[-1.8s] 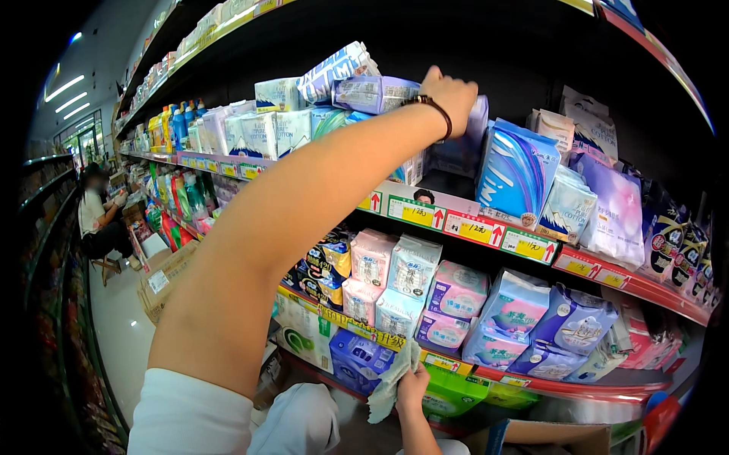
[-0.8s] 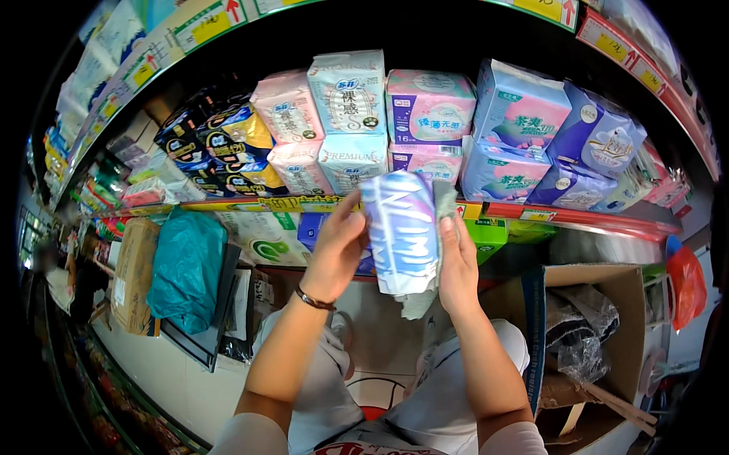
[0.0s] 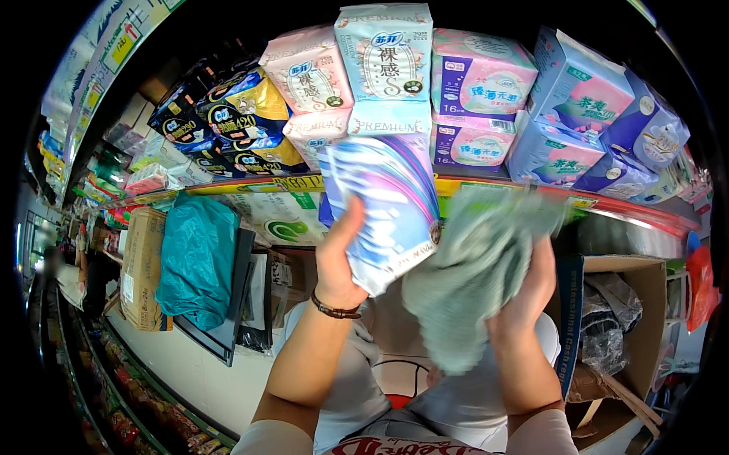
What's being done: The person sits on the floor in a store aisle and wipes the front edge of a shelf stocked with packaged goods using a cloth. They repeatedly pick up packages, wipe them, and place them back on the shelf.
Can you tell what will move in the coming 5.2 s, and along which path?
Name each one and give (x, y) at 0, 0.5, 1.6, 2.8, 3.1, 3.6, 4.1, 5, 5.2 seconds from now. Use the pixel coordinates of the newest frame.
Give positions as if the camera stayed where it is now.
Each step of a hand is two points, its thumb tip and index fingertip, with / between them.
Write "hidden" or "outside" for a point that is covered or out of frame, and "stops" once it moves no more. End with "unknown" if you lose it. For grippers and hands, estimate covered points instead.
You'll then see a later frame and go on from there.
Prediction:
gray-green cleaning cloth: (478, 267) (456, 213) (478, 239) (485, 208) (472, 219) (485, 217) (492, 220) (439, 211) (438, 211)
purple sanitary pad pack: (382, 210) (441, 269) (445, 223) (384, 224) hidden hidden hidden hidden hidden
left hand: (347, 199)/(383, 174) (447, 306)/(429, 208) (456, 240)/(413, 174) (397, 291)/(319, 180) unknown
right hand: (544, 227)/(515, 203) (486, 216)/(471, 211) (518, 186)/(481, 179) (487, 181)/(481, 194) (480, 180)/(472, 191) (505, 180)/(487, 188) (522, 182)/(497, 187) (464, 171)/(449, 178) (462, 172)/(445, 179)

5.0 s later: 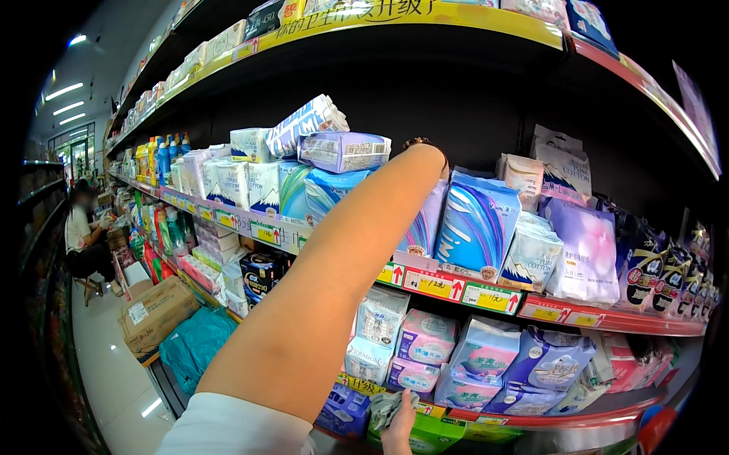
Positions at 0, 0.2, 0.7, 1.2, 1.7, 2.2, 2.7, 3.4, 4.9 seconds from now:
gray-green cleaning cloth: (386, 409) (386, 409) (386, 412) (384, 410) (385, 411) (385, 410) (383, 410) (381, 408) (283, 422)
left hand: (429, 186)/(441, 170) (433, 190)/(444, 171) (432, 191)/(441, 168) (429, 188)/(434, 162) (439, 194)/(442, 167) (439, 183)/(456, 169) (440, 195)/(449, 164) (434, 182)/(445, 163) (246, 363)/(301, 355)
right hand: (411, 390)/(401, 393) (409, 391)/(398, 393) (407, 394)/(397, 395) (405, 392)/(395, 394) (403, 394)/(395, 396) (401, 394)/(393, 394) (396, 395)/(388, 397) (394, 392)/(385, 394) outside/(263, 433)

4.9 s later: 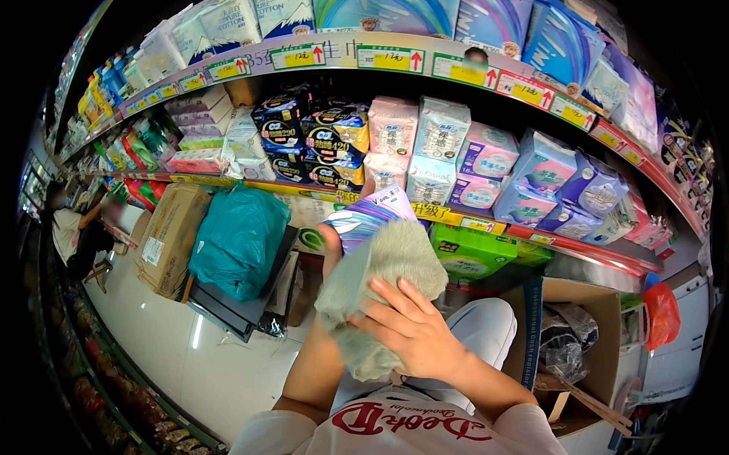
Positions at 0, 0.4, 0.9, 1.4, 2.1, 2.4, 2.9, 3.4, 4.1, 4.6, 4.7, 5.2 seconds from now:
gray-green cleaning cloth: (382, 284) (422, 272) (475, 278) (442, 284) (461, 253) (479, 279) (490, 261) (507, 277) (489, 274) (481, 268) (476, 262) (408, 275)
purple sanitary pad pack: (370, 218) (404, 237) (440, 257) (395, 234) (409, 231) (447, 243) hidden outside hidden hidden hidden hidden
left hand: (327, 230)/(375, 193) (431, 298)/(415, 221) (448, 298)/(403, 206) (386, 240)/(360, 214) (385, 223)/(408, 210) (454, 277)/(414, 199) unknown
right hand: (391, 344)/(370, 310) (427, 304)/(409, 261) (474, 258)/(457, 247) (461, 262)/(439, 250) (460, 285)/(459, 263) (486, 256)/(457, 247) (509, 249)/(493, 249) (521, 264)/(507, 264) (506, 262)/(494, 261) (493, 256)/(482, 255) (482, 250)/(471, 250) (413, 270)/(410, 269)

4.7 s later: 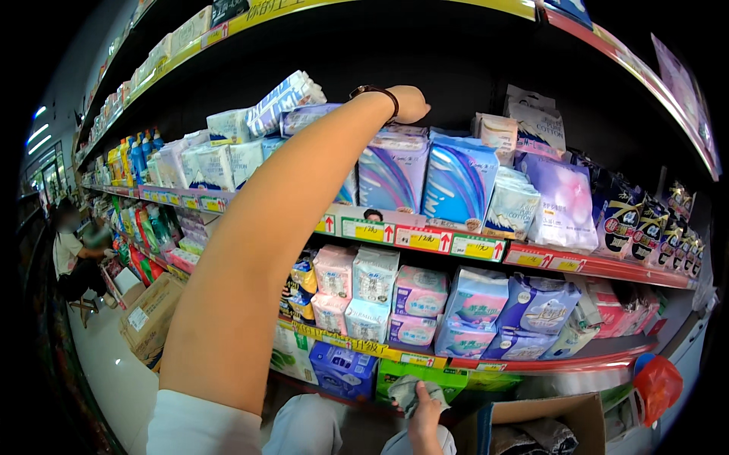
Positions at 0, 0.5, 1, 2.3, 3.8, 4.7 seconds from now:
gray-green cleaning cloth: (412, 394) (359, 402) (373, 394) (397, 355) (396, 378) (396, 374)
purple sanitary pad pack: hidden hidden (411, 111) (365, 366) (367, 372) (372, 390)
left hand: (426, 112)/(419, 115) (414, 146)/(411, 127) (402, 119)/(412, 99) (366, 392)/(363, 346) (372, 368)/(351, 336) (380, 381)/(382, 358)
right hand: (418, 383)/(409, 383) (365, 398)/(363, 397) (375, 388)/(372, 391) (381, 378)/(391, 358) (388, 386)/(401, 349) (394, 375)/(395, 355)

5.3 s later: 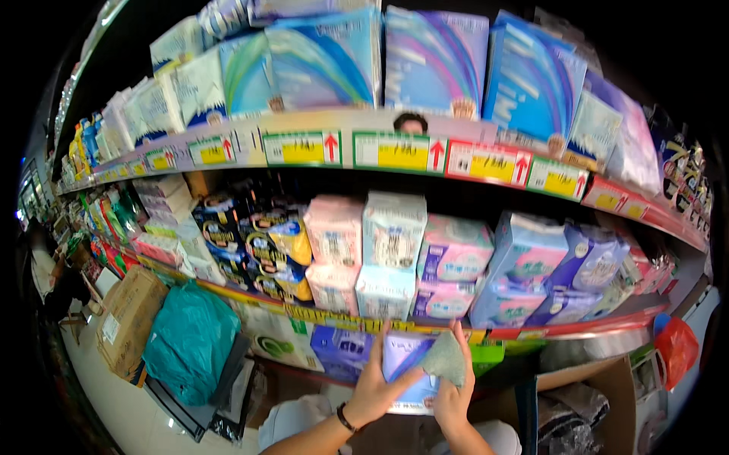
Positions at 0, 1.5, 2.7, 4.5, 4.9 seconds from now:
gray-green cleaning cloth: (445, 357) (474, 358) (386, 360) (387, 359) (396, 357)
purple sanitary pad pack: (435, 63) (435, 63) (435, 63) (435, 63) (445, 77)
purple sanitary pad pack: (411, 373) (398, 357) outside hidden hidden
left hand: (412, 364)/(386, 325) (407, 363)/(385, 318) outside (482, 38)/(454, 55) (440, 102)/(453, 28)
right hand: (445, 367)/(454, 327) (496, 339)/(492, 327) (400, 350)/(399, 353) (395, 346)/(393, 351) (404, 347)/(404, 349)

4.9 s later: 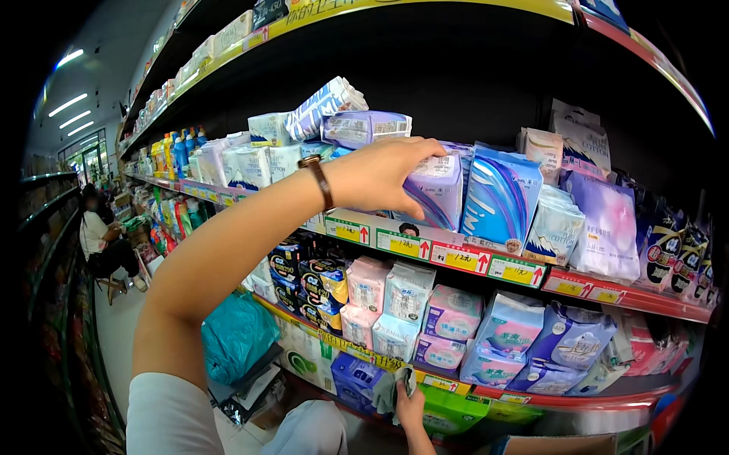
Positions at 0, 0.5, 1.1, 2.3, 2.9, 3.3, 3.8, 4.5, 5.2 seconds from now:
purple sanitary pad pack: (433, 191) (419, 217) (434, 188) (418, 230) (436, 187) stops
purple pad pack with large white lettering: (323, 108) (323, 108) (323, 108) (323, 108) (323, 108) (328, 101) (326, 74) (360, 51) (472, 100)
left hand: (422, 212)/(442, 153) (381, 230)/(416, 189) (431, 166)/(438, 153) (377, 252)/(431, 218) (430, 177)/(443, 151) (316, 113)/(314, 78) (312, 96)/(297, 80) (335, 69)/(334, 64) (471, 100)/(479, 74)

